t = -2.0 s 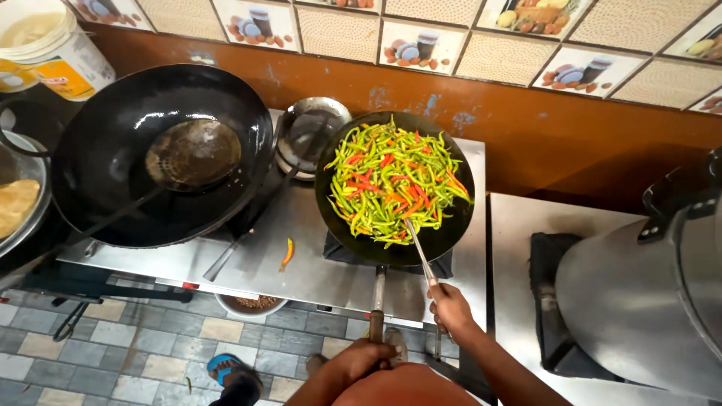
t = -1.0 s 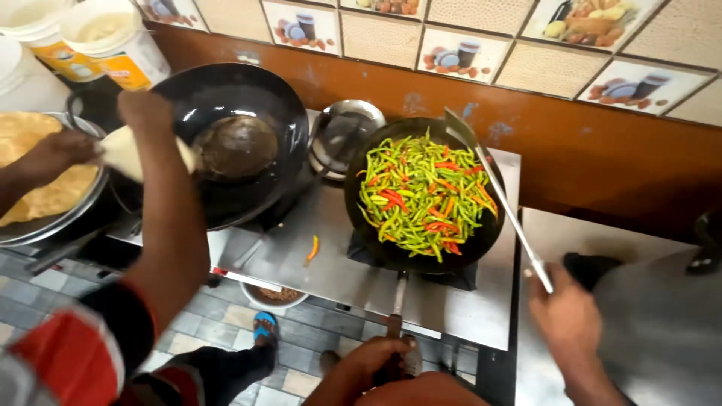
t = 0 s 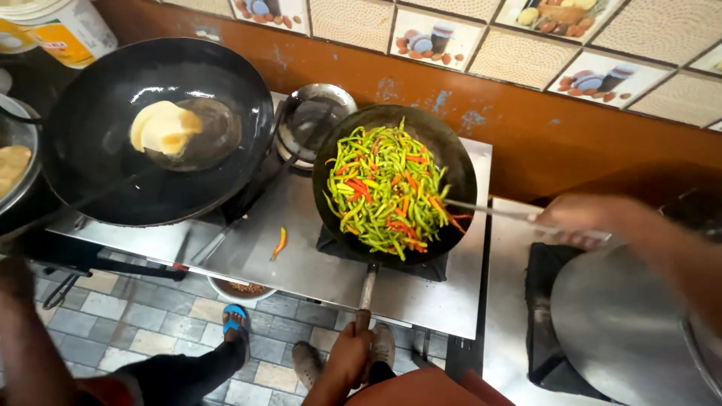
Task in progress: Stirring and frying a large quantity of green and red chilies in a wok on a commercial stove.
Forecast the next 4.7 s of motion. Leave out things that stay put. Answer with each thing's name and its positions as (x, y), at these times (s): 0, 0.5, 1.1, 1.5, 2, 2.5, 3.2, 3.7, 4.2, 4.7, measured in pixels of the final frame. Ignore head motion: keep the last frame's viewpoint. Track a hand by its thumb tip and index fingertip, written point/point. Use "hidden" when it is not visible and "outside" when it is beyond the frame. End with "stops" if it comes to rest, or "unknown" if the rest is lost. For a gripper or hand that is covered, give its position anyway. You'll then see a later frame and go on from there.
long metal spatula: (502, 213) (456, 239) (437, 212) (464, 199) (531, 199) (467, 266) (444, 251) (443, 223) (450, 200) (471, 232)
black long-handled wok of chilies: (395, 185) (397, 183) (391, 181) (398, 180) (395, 181) (405, 175) (411, 181) (397, 181) (396, 175) (400, 179)
left hand: (371, 330)/(371, 332) (371, 329)/(370, 328) (370, 327)/(365, 326) (374, 323)/(368, 324) (413, 330)/(398, 338) (414, 334)/(398, 335) (416, 337)/(404, 345) (411, 335)/(399, 338) stops
right hand: (534, 221)/(554, 234) (472, 254)/(467, 270) (471, 268)/(480, 260) (521, 259)/(529, 239) (597, 200)/(636, 212) (494, 286)/(490, 301) (453, 274)/(449, 286) (466, 272)/(475, 261) (505, 271)/(507, 249) (507, 285)/(495, 289)

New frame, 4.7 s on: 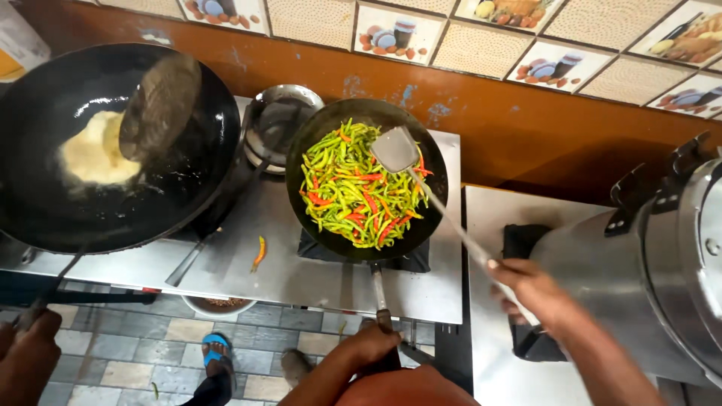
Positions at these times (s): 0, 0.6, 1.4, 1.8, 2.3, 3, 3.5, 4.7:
long metal spatula: (451, 222) (482, 262) (406, 273) (402, 258) (405, 243) (459, 205) (468, 139) (436, 216)
right hand: (493, 266)/(481, 272) (524, 266)/(542, 290) (415, 299)/(418, 309) (410, 282)/(408, 293) (422, 278)/(432, 295) (507, 259)/(517, 243) (521, 173)/(534, 164) (462, 251)/(468, 243)

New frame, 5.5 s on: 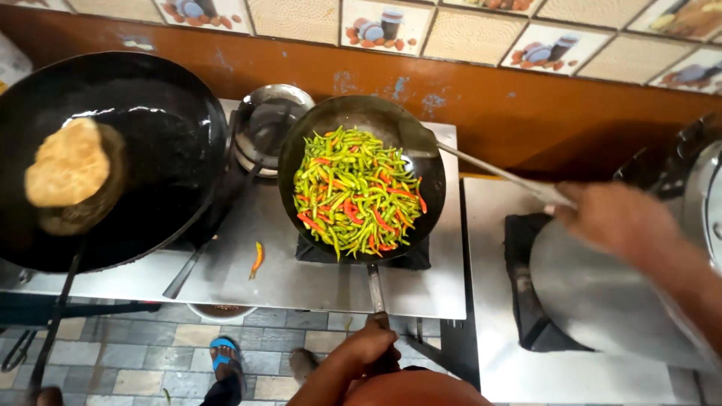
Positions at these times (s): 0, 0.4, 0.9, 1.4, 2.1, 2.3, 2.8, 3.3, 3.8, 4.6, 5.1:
long metal spatula: (491, 169) (498, 204) (410, 259) (406, 253) (383, 232) (377, 253) (421, 201) (453, 133) (458, 217) (413, 211) (404, 218)
black long-handled wok of chilies: (362, 179) (355, 176) (356, 179) (361, 188) (354, 184) (348, 186) (360, 174) (349, 173) (354, 172) stops
left hand: (394, 335)/(395, 343) (390, 333)/(393, 339) (391, 339)/(388, 342) (390, 341)/(387, 343) (387, 339)/(388, 344) (381, 338)/(384, 342) (386, 327)/(386, 335) (382, 329)/(377, 329) (384, 333)/(374, 330) (387, 332)/(375, 333) (392, 331)/(383, 332)
right hand: (554, 210)/(556, 189) (545, 204)/(549, 209) (432, 290)/(431, 304) (417, 275)/(416, 290) (448, 296)/(441, 270) (460, 310)/(430, 279) (488, 270)/(476, 231) (515, 167)/(507, 146) (493, 231)/(489, 232) (441, 254)/(438, 251) (477, 270)/(469, 250)

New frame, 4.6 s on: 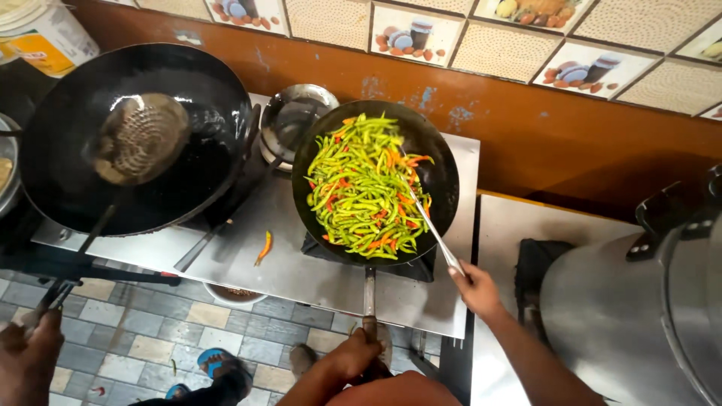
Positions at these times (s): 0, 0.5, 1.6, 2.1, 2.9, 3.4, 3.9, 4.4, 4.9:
long metal spatula: (429, 222) (412, 230) (505, 306) (442, 291) (389, 256) (391, 246) (402, 234) (401, 232) (411, 234)
black long-handled wok of chilies: (376, 184) (374, 179) (380, 184) (384, 178) (362, 178) (361, 182) (362, 185) stops
left hand: (382, 343)/(372, 341) (386, 344)/(379, 342) (391, 356)/(385, 361) (396, 353)/(391, 351) (369, 346)/(362, 340) (370, 345)/(360, 345) (368, 347)/(367, 350) (370, 346)/(367, 344) (369, 346)/(365, 350)
right hand: (451, 271)/(450, 267) (484, 296)/(477, 274) (573, 308)/(621, 360) (474, 316)/(480, 340) (398, 281)/(393, 290) (402, 279)/(402, 295) (423, 288)/(430, 284) (451, 298)/(454, 278) (476, 303)/(473, 278)

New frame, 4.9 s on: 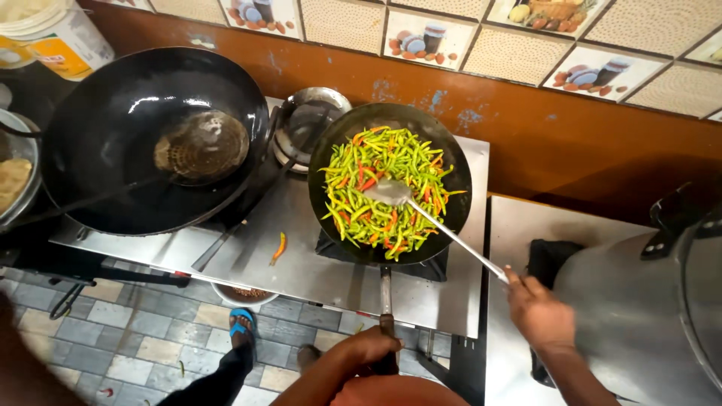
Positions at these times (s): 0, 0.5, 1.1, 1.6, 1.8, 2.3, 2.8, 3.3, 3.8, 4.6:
long metal spatula: (442, 228) (519, 202) (483, 242) (431, 236) (428, 227) (442, 208) (494, 212) (470, 271) (524, 284) (421, 257)
black long-handled wok of chilies: (390, 184) (386, 177) (394, 172) (379, 172) (379, 173) (391, 174) (395, 172) (394, 173) (391, 172) (380, 180)
left hand: (403, 342)/(396, 347) (394, 322)/(396, 331) (400, 318)/(399, 323) (391, 321)/(390, 325) (393, 319)/(394, 322) (403, 321)/(402, 321) (409, 324)/(410, 333) (425, 326)/(418, 336) (428, 328)/(419, 337) (421, 334)/(417, 341)
right hand: (512, 292)/(508, 268) (566, 257)/(578, 249) (509, 258)/(512, 271) (445, 252)/(439, 266) (444, 258)/(441, 270) (481, 272)/(492, 259) (573, 295)/(580, 280) (558, 336)/(559, 302) (608, 344)/(591, 304) (450, 320)/(450, 283)

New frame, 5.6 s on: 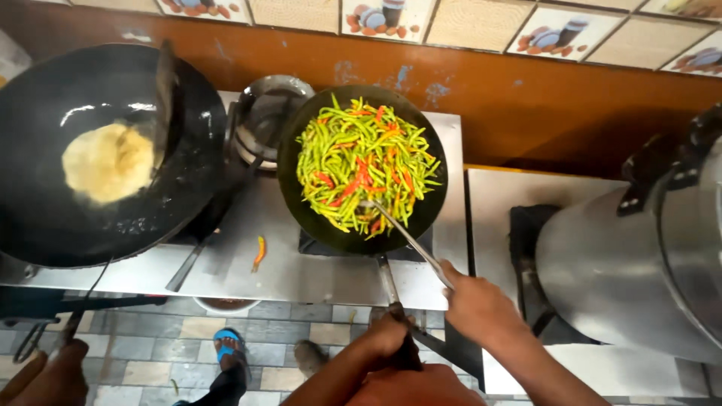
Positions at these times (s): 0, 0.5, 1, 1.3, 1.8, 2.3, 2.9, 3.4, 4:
long metal spatula: (412, 241) (403, 228) (417, 246) (418, 249) (416, 231) (398, 210) (417, 216) (481, 215) (528, 231)
black long-handled wok of chilies: (363, 170) (361, 169) (365, 173) (362, 177) (381, 170) (372, 160) (378, 165) (390, 157) (390, 163)
left hand: (412, 318)/(413, 331) (411, 319)/(409, 327) (409, 320)/(407, 329) (407, 320)/(405, 328) (413, 319)/(405, 334) (408, 317)/(405, 325) (402, 313)/(406, 320) (412, 302)/(411, 308) (414, 307)/(413, 316)
right hand: (448, 297)/(444, 263) (439, 287)/(437, 255) (451, 299)/(447, 263) (449, 295)/(445, 261) (447, 293)/(448, 259) (429, 276)/(432, 245) (448, 276)/(447, 247) (520, 282)/(513, 265) (566, 264)/(564, 283)

